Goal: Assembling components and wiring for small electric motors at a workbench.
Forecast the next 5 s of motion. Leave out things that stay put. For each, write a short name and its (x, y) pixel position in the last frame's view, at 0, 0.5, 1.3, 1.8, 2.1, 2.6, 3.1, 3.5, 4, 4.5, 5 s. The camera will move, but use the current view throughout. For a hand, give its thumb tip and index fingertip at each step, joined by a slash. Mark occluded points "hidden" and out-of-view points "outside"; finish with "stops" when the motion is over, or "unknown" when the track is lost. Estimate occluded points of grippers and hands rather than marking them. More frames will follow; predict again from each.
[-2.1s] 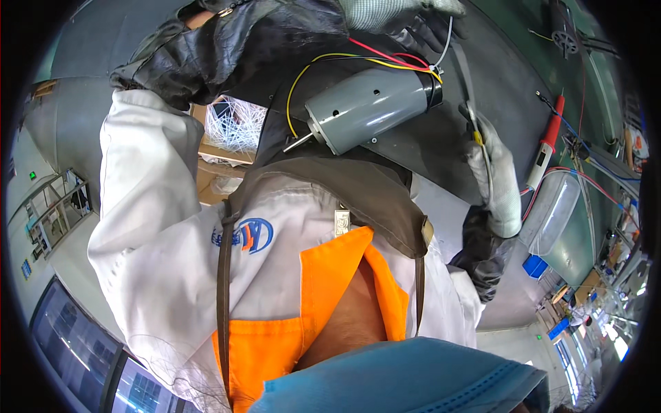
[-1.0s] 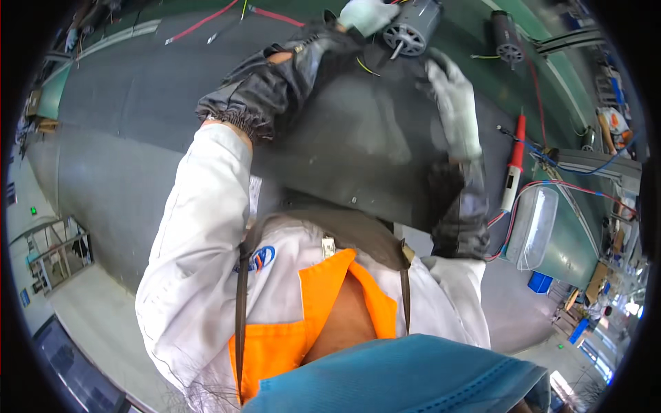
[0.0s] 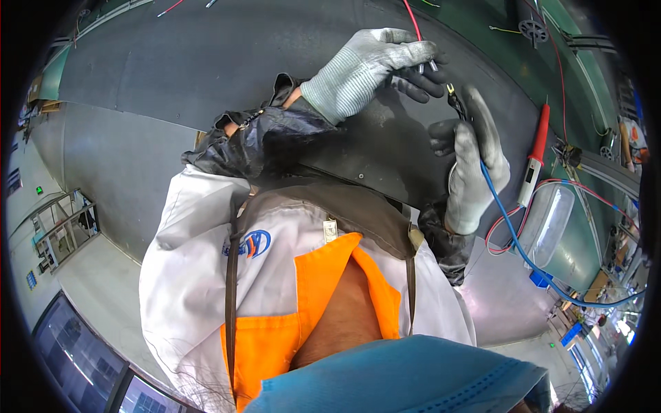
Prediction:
grey cylindrical motor with wires: (531, 21) (531, 21) (531, 21) (531, 21) (531, 21) (531, 21) (531, 21) outside (505, 32) (393, 97) (389, 91)
red and white test probe: (536, 155) (536, 155) (536, 155) (465, 47) (458, 43) (538, 157) stops
blue test lead with clip: (467, 126) (462, 121) (434, 104) (450, 115) (440, 117) (424, 120) (571, 145) stops
left hand: (432, 43)/(438, 59) (438, 55)/(452, 69) (405, 49)/(427, 59) (420, 58)/(439, 69) (408, 61)/(428, 69) (425, 61)/(426, 82) (385, 117)/(405, 103) (470, 143)/(469, 132) (442, 92)/(436, 81) (406, 55)/(426, 33) (407, 27)/(372, 54)
right hand: (460, 122)/(460, 96) (462, 119)/(476, 88) (503, 144)/(534, 129) (491, 88)/(495, 67) (479, 77)/(484, 60) (439, 169)/(455, 118) (504, 112)/(513, 97) (495, 4)/outside (500, 65)/(518, 39) (431, 123)/(444, 78) (229, 162)/(230, 146)

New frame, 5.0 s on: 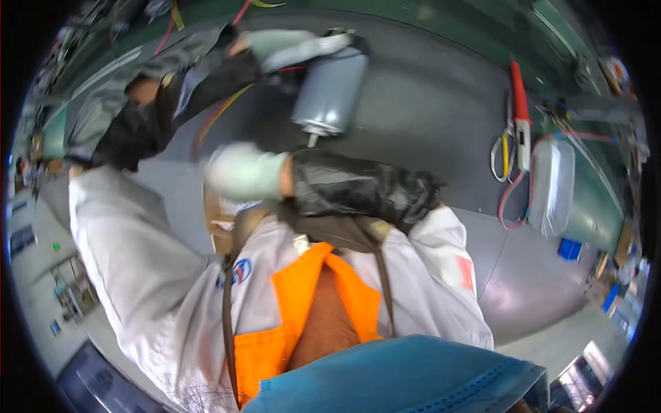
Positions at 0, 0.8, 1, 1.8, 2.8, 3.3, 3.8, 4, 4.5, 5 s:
grey cylindrical motor with wires: (330, 91) (333, 121) (327, 123) (316, 132) (339, 137) (342, 137) (348, 139) stops
scissors with yellow handle: (507, 136) (507, 136) (507, 136) (507, 136) (507, 136) (507, 136) (507, 136) (507, 136) (507, 136) (454, 145)
white cable tie: hidden hidden hidden (327, 99) (380, 76) (386, 88) (394, 65) (386, 96) (399, 83) (387, 72)
left hand: (333, 31)/(319, 66) (325, 80)/(319, 81) (321, 78)/(312, 80) (310, 79)/(308, 106) (372, 75)/(371, 68) (358, 84)/(362, 65) (372, 97)/(369, 87) (365, 112)/(363, 102) (354, 111)/(358, 94) (375, 64)/(392, 60)
right hand: (217, 188)/(216, 175) (551, 145)/(555, 145) (569, 148)/(570, 145) (356, 128)/(338, 114) (382, 69)/(370, 57) (406, 79)/(399, 80) (415, 44)/(400, 43) (399, 68)/(385, 77) (423, 57)/(415, 53) (446, 185)/(464, 151)

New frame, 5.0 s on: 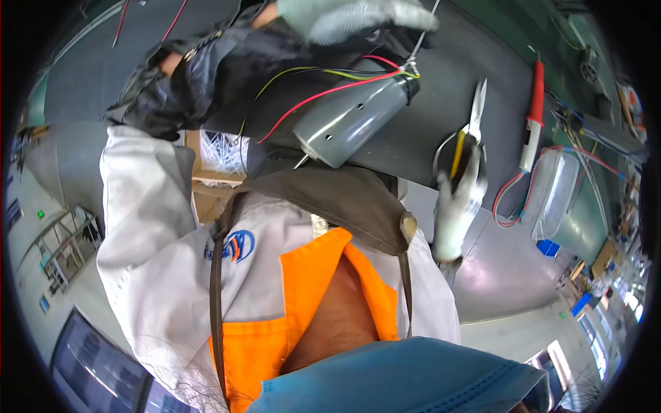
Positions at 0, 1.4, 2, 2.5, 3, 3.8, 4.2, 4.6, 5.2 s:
grey cylindrical motor with wires: (356, 119) (339, 105) outside stops
scissors with yellow handle: (470, 134) (481, 112) stops
red and white test probe: (535, 117) (535, 117) (535, 117) (535, 117) (535, 117) (535, 117) (535, 117) (535, 117) (516, 65)
blue test lead with clip: hidden hidden hidden hidden (438, 39) (473, 82) (470, 83) (473, 90) (466, 73)
left hand: (411, 27)/(428, 27) (327, 115)/(337, 56) outside (450, 62)/(450, 86) outside/(402, 12) (417, 13)/(432, 24) (435, 27)/(443, 37) (450, 36)/(454, 47) (415, 19)/(433, 26)
right hand: (451, 174)/(479, 144) (409, 118)/(407, 122) (508, 82)/(500, 66) (563, 109)/(558, 86) (508, 51)/(505, 34) (459, 70)/(460, 43) (464, 74)/(472, 44) (466, 73)/(482, 45) (524, 103)/(533, 86)

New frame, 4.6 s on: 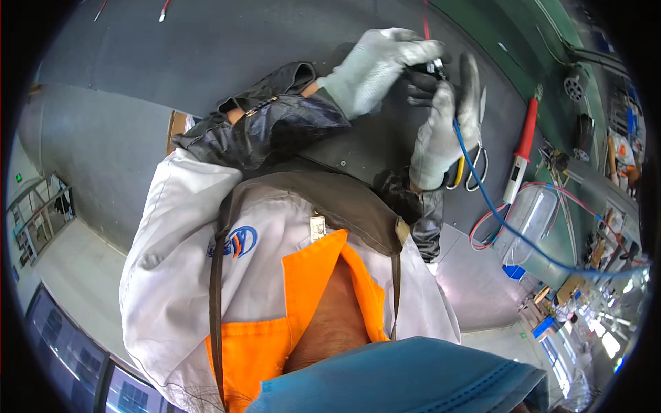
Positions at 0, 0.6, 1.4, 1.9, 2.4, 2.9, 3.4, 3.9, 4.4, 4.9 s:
grey cylindrical motor with wires: (574, 83) (574, 83) (574, 83) (574, 83) (574, 83) (571, 58) (476, 53) (427, 90) (376, 59) (370, 111)
scissors with yellow handle: (475, 150) (475, 150) (475, 150) (475, 150) (486, 137) (499, 169) stops
red and white test probe: (523, 152) (501, 84) (520, 144) (526, 164) stops
blue test lead with clip: (451, 103) (445, 86) (436, 89) (500, 122) hidden hidden hidden (561, 168) stops
left hand: (433, 45)/(436, 58) (400, 25)/(419, 35) (386, 28)/(403, 39) outside (448, 139)/(472, 131) (494, 63)/(512, 50) (441, 19)/outside (401, 38)/(384, 41) (393, 15)/(369, 19) (398, 66)/(386, 56)
right hand: (443, 83)/(466, 58) (503, 123)/(515, 107) (513, 161)/(525, 154) (501, 148)/(506, 124) (564, 88)/(569, 92) (554, 71)/(562, 70) (433, 103)/(436, 60) (445, 91)/(442, 82) (378, 180)/(364, 152) (532, 188)/(534, 188)

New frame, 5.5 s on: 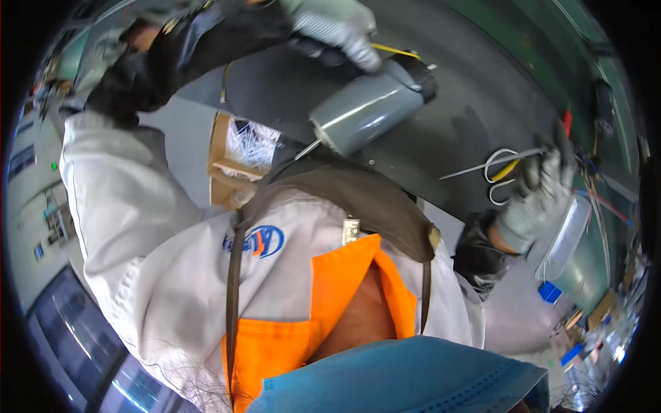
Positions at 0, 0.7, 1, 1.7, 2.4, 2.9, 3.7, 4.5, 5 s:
grey cylindrical motor with wires: (372, 106) (350, 110) (351, 107) (369, 119) (374, 130) (390, 130) (380, 133) (380, 126) (380, 126)
scissors with yellow handle: (508, 171) (508, 171) (508, 171) (508, 171) (508, 171) (508, 171) (508, 171) (460, 172) (474, 140)
white cable tie: (491, 164) (378, 80) (374, 84) (435, 73) (433, 94) (454, 89) (454, 100) (452, 41) (448, 61)
left hand: (365, 72)/(338, 70) (372, 32)/(348, 75) (369, 36)/(335, 72) (415, 67)/(403, 56) (424, 86)/(428, 76) (420, 84)/(428, 67) (400, 106)/(415, 92) (434, 60)/(456, 59) (449, 17)/(455, 49)
right hand: (555, 148)/(556, 125) (416, 105)/(423, 74) (409, 119)/(411, 92) (450, 73)/(467, 46) (442, 89)/(445, 70) (484, 84)/(481, 85) (472, 70)/(461, 72) (457, 208)/(477, 179) (463, 174)/(477, 133)

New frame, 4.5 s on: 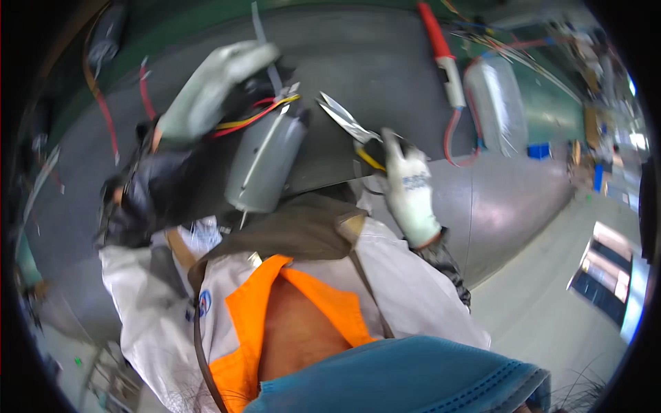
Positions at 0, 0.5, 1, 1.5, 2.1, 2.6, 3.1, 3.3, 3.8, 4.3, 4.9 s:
grey cylindrical motor with wires: (265, 158) (265, 158) (265, 158) (254, 97) outside stops
scissors with yellow handle: (364, 137) (350, 104) (358, 87) (326, 58) stops
red and white test probe: (442, 56) (442, 56) (442, 56) (442, 56) (442, 56) (442, 56) (442, 56) (442, 56) (449, 52) (342, 0) (457, 57)
blue test lead with clip: hidden hidden hidden hidden (481, 25) (370, 84) (368, 68) (365, 68) (342, 61) (344, 64) (337, 71)
white cable tie: (264, 46) (276, 63) (149, 219) hidden hidden hidden hidden hidden hidden hidden hidden
left hand: (259, 77)/(282, 55) (249, 30)/(276, 49) (143, 210)/(164, 199) (269, 84)/(253, 57) (242, 58)/(259, 63) (296, 39)/(314, 44) (303, 29)/(323, 32) (312, 32)/(334, 36) (268, 43)/(294, 40) (274, 41)/(298, 38) (270, 46)/(296, 46)
right hand: (391, 165)/(389, 129) (364, 138)/(354, 94) (375, 94)/(372, 65) (308, 80)/(303, 83) (494, 47)/(495, 36) (348, 85)/(338, 72) (359, 64)/(360, 28) (354, 63)/(358, 25) (443, 71)/(459, 52) (373, 15)/outside (445, 80)/(458, 54)

